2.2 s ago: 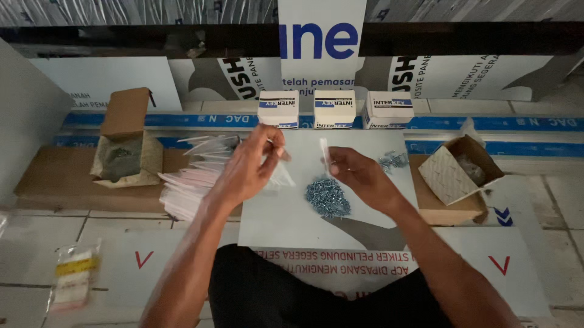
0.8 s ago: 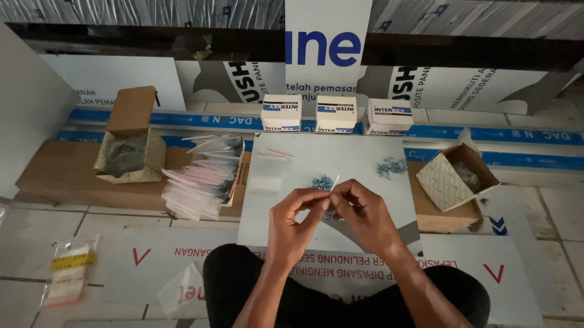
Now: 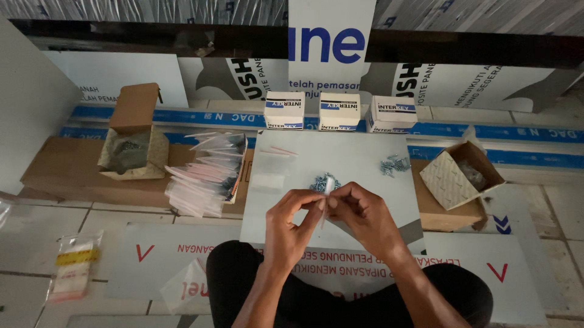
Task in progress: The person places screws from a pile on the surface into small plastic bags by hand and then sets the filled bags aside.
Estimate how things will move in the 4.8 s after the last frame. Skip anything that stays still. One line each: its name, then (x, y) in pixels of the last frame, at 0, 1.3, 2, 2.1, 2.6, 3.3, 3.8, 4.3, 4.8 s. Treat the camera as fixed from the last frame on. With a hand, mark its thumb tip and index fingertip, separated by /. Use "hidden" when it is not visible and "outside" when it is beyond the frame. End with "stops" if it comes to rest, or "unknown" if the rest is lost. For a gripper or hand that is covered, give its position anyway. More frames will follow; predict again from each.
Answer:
small clear zip bag: (328, 190) (329, 192) (329, 194) (320, 196) (319, 207) (314, 208) (304, 229) (311, 226) (311, 234)
left hand: (320, 202)/(326, 195) (323, 212)/(325, 195) (323, 219)/(324, 211) (321, 221)/(320, 219) (309, 216)/(310, 215) (312, 208)/(309, 218) (301, 212)/(312, 220) (314, 231)/(324, 205) (319, 244)/(325, 236)
right hand: (329, 201)/(324, 198) (328, 205)/(325, 203) (327, 212)/(329, 209) (326, 217)/(330, 214) (330, 221)/(336, 217) (332, 213)/(323, 208) (310, 244)/(308, 231) (323, 237)/(319, 232) (324, 246)/(318, 237)

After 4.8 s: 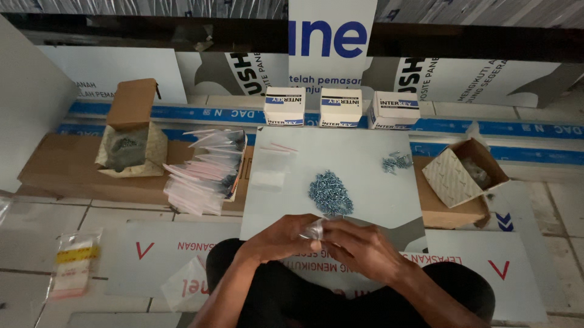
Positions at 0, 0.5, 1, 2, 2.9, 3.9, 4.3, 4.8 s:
small clear zip bag: (313, 232) (314, 245) (313, 259) (312, 256) (310, 256) (281, 203) (292, 202) (293, 203)
left hand: (322, 244)/(327, 235) (332, 261)/(325, 233) (330, 273)/(324, 250) (329, 274)/(329, 245) (327, 276)/(325, 251) (300, 215)/(291, 193) (310, 213)/(301, 190) (312, 214)/(302, 192)
right hand: (326, 245)/(321, 236) (333, 249)/(324, 252) (327, 257)/(319, 257) (319, 260)/(322, 263) (319, 261)/(318, 261) (345, 203)/(341, 192) (346, 190)/(344, 190) (346, 191)/(344, 189)

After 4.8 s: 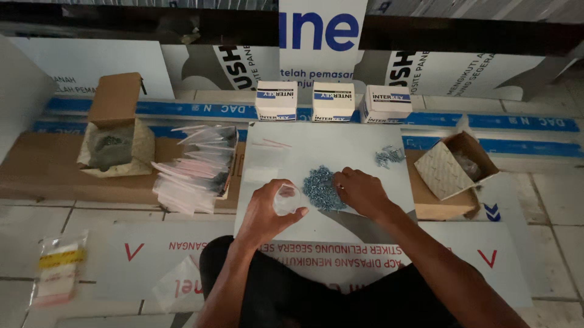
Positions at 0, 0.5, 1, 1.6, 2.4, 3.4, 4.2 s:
small clear zip bag: (287, 200) (293, 201) (297, 196) (306, 192) (303, 190) stops
left hand: (306, 211)/(295, 189) (311, 208)/(302, 188) (316, 206)/(304, 183) (323, 204)/(308, 180) (316, 202)/(303, 177) (318, 203)/(306, 180) (318, 202)/(302, 176)
right hand: (339, 187)/(337, 185) (342, 186)/(340, 185) (351, 182)/(349, 180) (323, 184)/(318, 179) (339, 188)/(338, 184) (339, 183)/(338, 184) (336, 167)/(330, 164)

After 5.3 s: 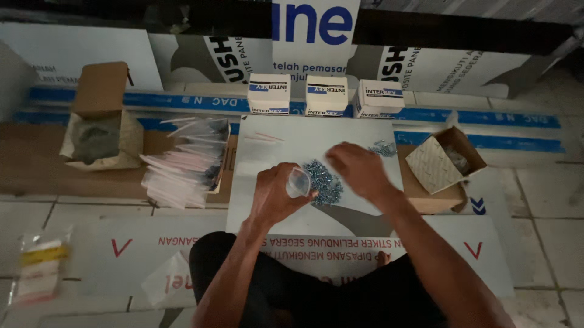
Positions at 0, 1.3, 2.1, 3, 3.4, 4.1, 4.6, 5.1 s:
right hand: (329, 158)/(328, 156) (348, 166)/(341, 162) (325, 173)/(324, 167) (337, 171)/(336, 168) (326, 167)/(319, 162) (354, 179)/(338, 169) (355, 172)/(351, 170) (347, 178)/(345, 175)

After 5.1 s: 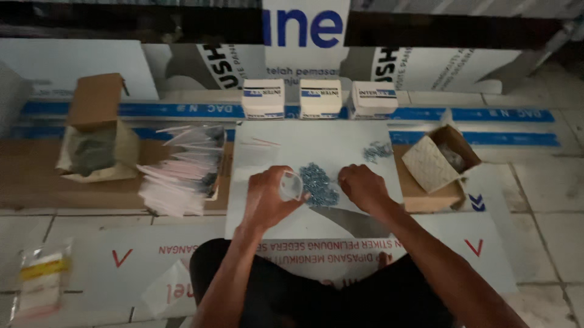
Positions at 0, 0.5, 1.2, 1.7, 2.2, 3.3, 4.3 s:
right hand: (342, 181)/(341, 178) (334, 160)/(332, 158) (316, 175)/(316, 172) (339, 182)/(338, 180) (322, 174)/(324, 168) (335, 170)/(335, 167) (340, 173)/(341, 175)

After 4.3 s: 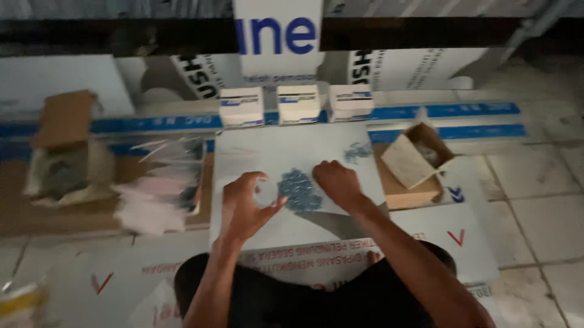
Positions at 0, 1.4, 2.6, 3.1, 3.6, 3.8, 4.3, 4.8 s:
small clear zip bag: (266, 192) (261, 191) stops
left hand: (281, 201)/(266, 180) (281, 200)/(263, 179) (274, 199)/(260, 179) (274, 195)/(258, 175) (271, 198)/(254, 176) (270, 200)/(253, 178) (276, 200)/(261, 178) (274, 201)/(259, 180)
right hand: (321, 175)/(323, 177) (334, 196)/(326, 194) (349, 177)/(346, 171) (409, 119)/(400, 121) unknown

